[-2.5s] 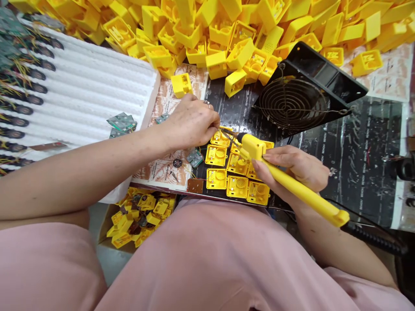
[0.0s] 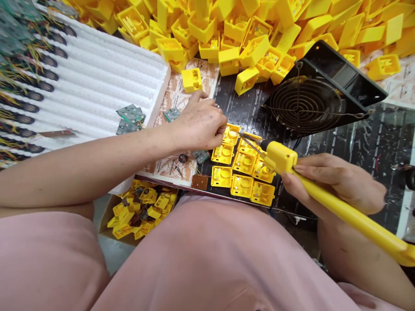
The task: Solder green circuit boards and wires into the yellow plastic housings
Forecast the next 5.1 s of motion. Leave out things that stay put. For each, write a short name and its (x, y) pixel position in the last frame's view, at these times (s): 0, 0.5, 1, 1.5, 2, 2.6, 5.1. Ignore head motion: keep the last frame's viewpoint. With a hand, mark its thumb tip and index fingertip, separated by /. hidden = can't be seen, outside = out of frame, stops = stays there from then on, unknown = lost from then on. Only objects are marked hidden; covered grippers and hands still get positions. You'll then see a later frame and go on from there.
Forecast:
yellow soldering gun: hidden hidden hidden (340, 193) (312, 193) (321, 194) hidden
green circuit board with wires: (131, 114) (131, 114) (131, 114) (131, 114) (131, 114) (131, 114) (135, 122)
left hand: (218, 132)/(214, 136) (178, 95)/(182, 100) (180, 121)/(182, 122) (236, 134)/(233, 136) (232, 140)/(229, 144) (233, 140)/(226, 144) (146, 122)/(147, 124)

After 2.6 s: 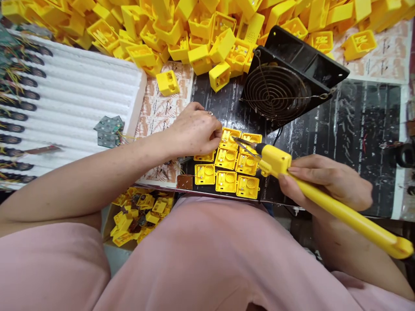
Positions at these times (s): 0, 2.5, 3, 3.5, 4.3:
yellow soldering gun: (296, 181) hidden (321, 203) (324, 198) (318, 188)
green circuit board with wires: (110, 125) (115, 131) (162, 125) (157, 119) (168, 109)
left hand: (215, 137)/(209, 142) (124, 130)/(128, 131) (176, 114)/(163, 118) (170, 102)/(168, 102) (187, 89)/(189, 99)

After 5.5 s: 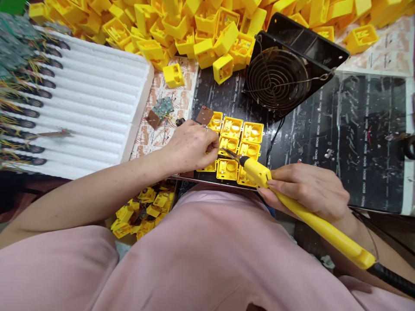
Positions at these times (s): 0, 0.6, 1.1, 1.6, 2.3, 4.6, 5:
yellow soldering gun: (276, 190) (293, 192) (297, 184) (283, 185) (297, 180) (323, 202) (275, 212)
left hand: (212, 148)/(209, 150) (211, 147)/(209, 149) (215, 142)/(212, 147) (218, 135)/(216, 141) (220, 135)/(216, 140) (204, 158)/(203, 162) (208, 159)/(205, 163)
right hand: (260, 185)/(269, 193) (273, 185)/(277, 192) (280, 177)/(300, 154) (261, 178)/(277, 183) (277, 176)/(289, 168) (317, 189)/(328, 172) (255, 205)/(266, 210)

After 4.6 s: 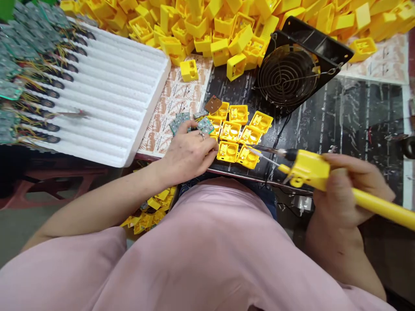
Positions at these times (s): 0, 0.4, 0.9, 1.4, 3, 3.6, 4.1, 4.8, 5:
yellow soldering gun: (331, 183) (284, 193) (280, 194) (297, 185) (300, 149) (260, 119) (280, 124) (287, 134) (294, 135)
green circuit board with wires: (180, 123) (180, 123) (180, 123) (180, 123) hidden (174, 118) (178, 129) (188, 82) (219, 102)
left hand: (214, 145)/(212, 151) (217, 147)/(213, 152) (218, 148)/(212, 155) (218, 147)/(210, 155) (207, 117)/(207, 118) (168, 108)/(166, 110) (171, 118)/(181, 126) (201, 77)/(201, 82) (227, 100)/(230, 98)
right hand: (324, 172)/(335, 155) (263, 188)/(276, 190) (263, 186)/(272, 192) (274, 182)/(281, 168) (278, 159)/(277, 139) (258, 127)/(247, 123) (265, 132)/(257, 127) (266, 138)/(263, 135) (268, 139)/(267, 137)

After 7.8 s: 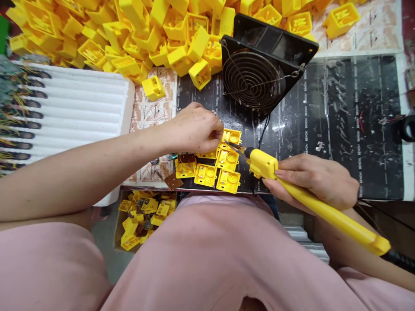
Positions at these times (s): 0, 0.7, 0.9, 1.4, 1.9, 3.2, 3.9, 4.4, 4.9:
yellow soldering gun: (281, 181) (300, 181) (287, 182) (293, 178) (304, 176) (281, 173) (306, 169) (300, 170) (297, 185)
left hand: (216, 138)/(211, 142) (215, 137)/(211, 140) (216, 138)/(211, 140) (215, 138)/(215, 139) (213, 127)/(214, 133) (220, 130)/(217, 134) (224, 131)/(223, 133) (144, 133)/(154, 133) (151, 116)/(158, 118)
right hand: (260, 176)/(274, 179) (280, 178)/(284, 183) (267, 178)/(277, 185) (281, 175)/(286, 183) (280, 168)/(289, 156) (257, 167)/(271, 174) (277, 162)/(298, 148) (274, 168)/(314, 148) (272, 183)/(312, 162)

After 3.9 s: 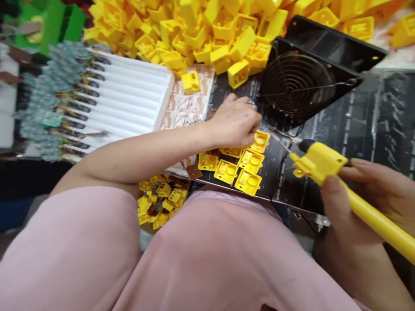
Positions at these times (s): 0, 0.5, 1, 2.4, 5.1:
yellow soldering gun: (338, 186) (331, 186) (329, 199) (319, 213) (269, 167)
left hand: (250, 132)/(248, 134) (175, 122)/(182, 124) (190, 106)/(194, 110) (238, 148)/(234, 152) (198, 174)/(197, 171)
right hand: (303, 172)/(332, 162) (298, 178)/(353, 165) (297, 193)/(354, 177) (300, 204)/(307, 205) (246, 185)/(250, 174)

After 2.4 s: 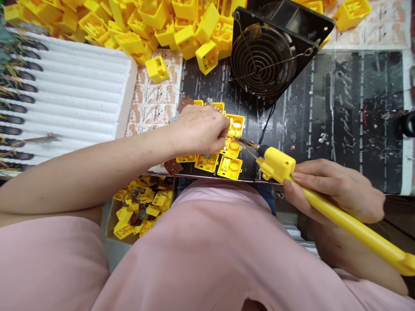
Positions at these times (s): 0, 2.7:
yellow soldering gun: (297, 183) (248, 149)
left hand: (217, 136)/(214, 140) (180, 170)/(178, 167)
right hand: (280, 178)/(286, 179) (229, 172)/(232, 159)

